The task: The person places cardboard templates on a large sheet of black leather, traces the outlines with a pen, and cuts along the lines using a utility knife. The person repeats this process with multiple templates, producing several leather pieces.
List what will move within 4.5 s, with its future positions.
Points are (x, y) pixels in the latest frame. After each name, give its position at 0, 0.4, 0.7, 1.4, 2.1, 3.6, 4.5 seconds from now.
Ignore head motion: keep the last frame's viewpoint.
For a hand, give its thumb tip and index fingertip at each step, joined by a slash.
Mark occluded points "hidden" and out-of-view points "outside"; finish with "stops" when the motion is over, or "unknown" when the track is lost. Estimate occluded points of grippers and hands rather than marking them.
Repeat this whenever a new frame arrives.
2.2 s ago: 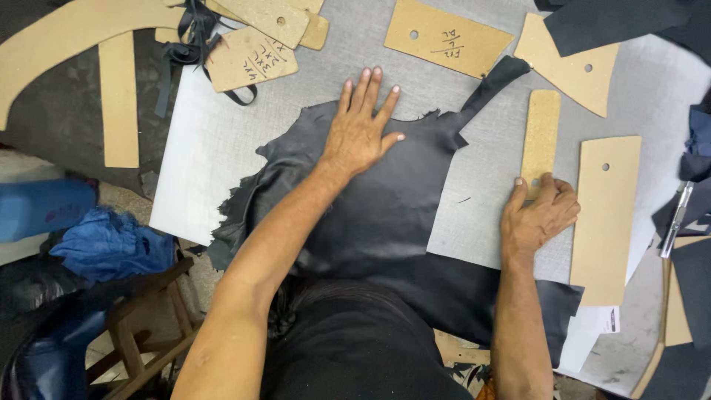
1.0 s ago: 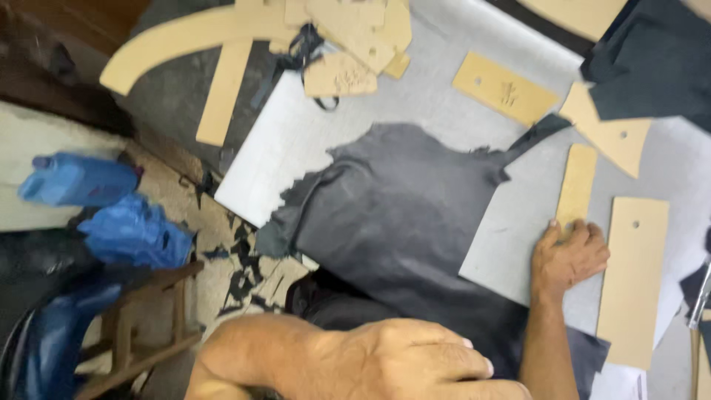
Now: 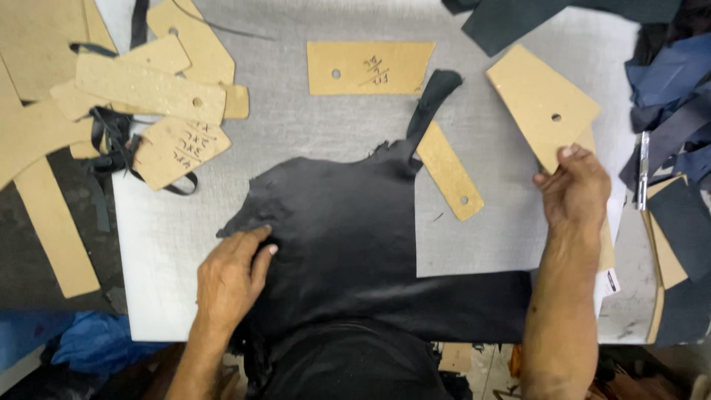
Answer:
trapezoid cardboard template with hole: (542, 102) (529, 185) (532, 183) (383, 197) (370, 186) (375, 170) (349, 164)
silver utility knife: (643, 170) (643, 170) (643, 170) (643, 170) (643, 170) (643, 170) (621, 115)
left hand: (274, 250)/(267, 233) (268, 266)/(260, 249) (276, 285)/(266, 268) (370, 266)/(370, 235) (385, 232)/(391, 189) (394, 226)/(399, 182) (397, 245)/(392, 191)
right hand: (567, 153)/(563, 147) (521, 253)/(524, 244) (533, 259)/(536, 249) (424, 234)/(426, 219) (430, 239)/(431, 227) (436, 209)/(438, 199) (617, 143)/(630, 131)

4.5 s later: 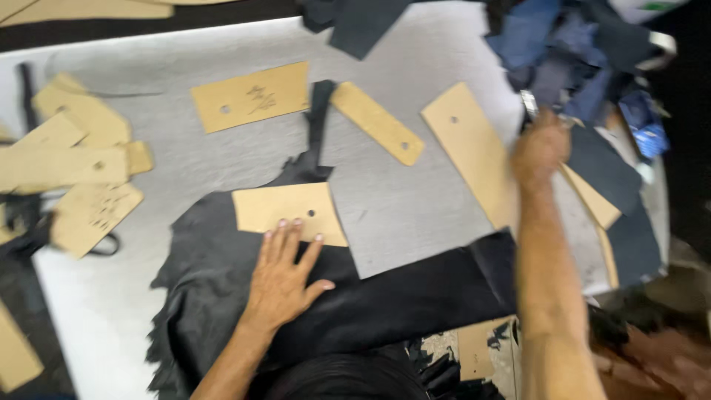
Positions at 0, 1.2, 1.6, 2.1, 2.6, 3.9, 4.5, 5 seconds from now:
trapezoid cardboard template with hole: (289, 211) (306, 216) (307, 220) (311, 211) (334, 222) (334, 210) (224, 148) (224, 148)
silver utility knife: (531, 108) (329, 186) (345, 208) (362, 287) (245, 233) (403, 254) (431, 212) (386, 52)
black trapezoid leather piece: hidden hidden hidden hidden hidden hidden (388, 201) (410, 201)
dark teal trapezoid leather piece: (367, 27) (367, 27) (367, 27) (367, 27) (367, 27) (367, 27) (367, 27) (437, 4)
left hand: (334, 283)/(319, 233) (323, 264)/(311, 222) (319, 255)/(321, 218) (305, 247)/(318, 215) (305, 212)/(314, 212) (303, 203)/(337, 204) (270, 207)/(260, 192) (364, 213)/(354, 212)
right hand: (533, 135)/(540, 121) (338, 198)/(312, 180) (348, 223)/(346, 206) (363, 307)/(362, 290) (237, 231)/(244, 230) (413, 274)/(396, 254) (432, 216)/(442, 211) (410, 49)/(395, 28)

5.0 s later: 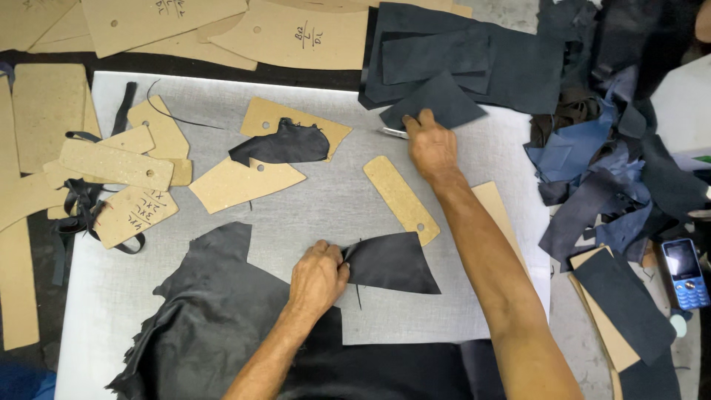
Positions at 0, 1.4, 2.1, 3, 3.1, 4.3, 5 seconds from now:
large black leather sheet: (256, 333) (256, 333) (256, 333) (256, 333) (256, 333) (289, 320) (278, 324)
trapezoid cardboard template with hole: (242, 182) (242, 182) (318, 172) outside outside hidden hidden
silver utility knife: (397, 133) (505, 96) (424, 348) outside outside (499, 373) (271, 329)
black trapezoid leather piece: (391, 263) (450, 95) (495, 50) hidden hidden hidden hidden
dark teal trapezoid leather piece: (435, 104) (453, 87) (495, 48) hidden hidden hidden hidden
left hand: (346, 265)/(338, 261) (416, 92)/(403, 66) (301, 187)/(289, 165) outside outside (350, 362)/(330, 310) (244, 287)/(239, 247)
right hand: (417, 135)/(407, 116) (489, 107)/(500, 111) (413, 349)/(411, 342) outside outside (493, 377)/(500, 381) (274, 326)/(273, 309)

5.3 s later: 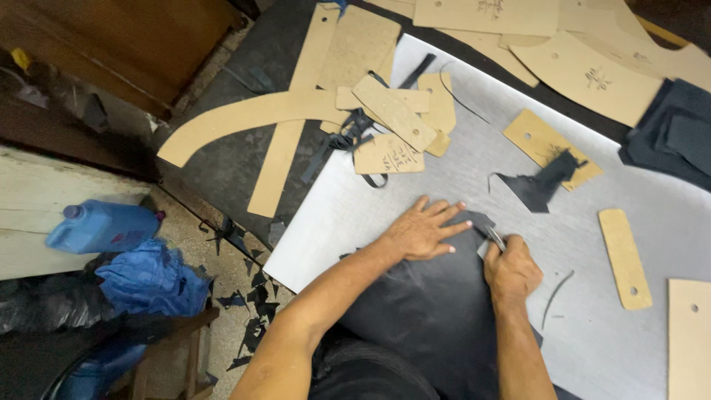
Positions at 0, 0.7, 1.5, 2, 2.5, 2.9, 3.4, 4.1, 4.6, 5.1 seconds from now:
large black leather sheet: (433, 306) (433, 306) (433, 306) (433, 306) (433, 306) (433, 306) (433, 306) (433, 306) (433, 306) (413, 305)
silver utility knife: (497, 239) (503, 245) (499, 238) (505, 237) (507, 242) (507, 239) (505, 238) (484, 366) outside (574, 378)
large rounded rectangular cardboard template: (361, 53) (361, 53) (328, 23) (326, 24) (351, 160) stops
long tapered cardboard template with hole: hidden hidden (356, 58) (356, 58) (356, 58) (369, 41) (402, 147) (405, 314) outside (511, 310)
left hand: (451, 248)/(467, 220) (361, 95)/(347, 92) (324, 63)/(340, 33) (292, 46)/(291, 10) (342, 88)/(328, 70) (332, 39)/(336, 41) (404, 141)/(417, 125) (427, 323)/(427, 318) (471, 384)/(484, 337) (412, 236)/(420, 206)
right hand: (497, 238)/(504, 241) (500, 238)/(507, 244) (499, 233)/(504, 238) (505, 236)/(511, 241) (507, 237)/(513, 241) (506, 234)/(512, 240) (506, 237)/(510, 238) (468, 370)/(465, 340) outside (546, 375)/(545, 362)

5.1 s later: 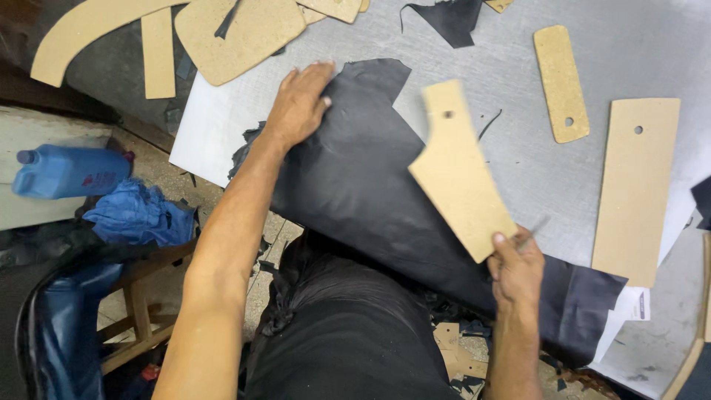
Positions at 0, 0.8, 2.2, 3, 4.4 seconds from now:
large black leather sheet: (372, 189) (383, 230) stops
silver utility knife: (529, 233) (460, 240) (461, 237) (395, 71) (571, 226)
long tapered cardboard template with hole: (461, 172) (428, 158) (425, 150) (414, 146) (411, 154)
left hand: (334, 102)/(337, 64) (422, 179)/(397, 116) (431, 178)/(402, 109) (412, 164)/(392, 106) (399, 122)/(405, 122)
right hand: (497, 234)/(500, 222) (466, 236)/(473, 220) (466, 231)/(476, 219) (391, 88)/(378, 79) (545, 236)/(545, 226)

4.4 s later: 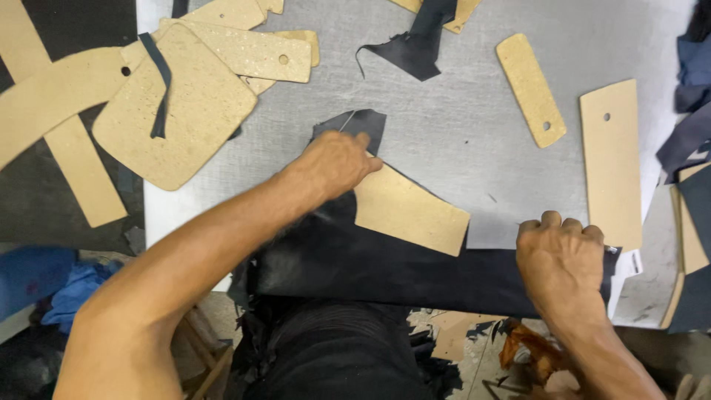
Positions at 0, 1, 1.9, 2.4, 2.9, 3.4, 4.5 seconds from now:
silver utility knife: (561, 231) (363, 233) (524, 266) (517, 187) (526, 208) (615, 204) (584, 262)
long tapered cardboard template with hole: (394, 206) (401, 201) (417, 201) (420, 202) (427, 216) (516, 181) hidden
long tapered black leather piece: hidden hidden hidden hidden (471, 213) (563, 181) hidden
left hand: (367, 170)/(370, 166) (366, 164)/(386, 170) (404, 206)/(432, 185) (428, 229)/(448, 189) (433, 215)/(435, 198) (514, 190)/(540, 181) (494, 178)/(501, 165)
right hand: (542, 247)/(536, 233) (364, 251)/(366, 233) (519, 278)/(504, 257) (510, 216)/(491, 214) (509, 209)/(516, 201) (590, 194)/(593, 186) (592, 250)/(598, 245)

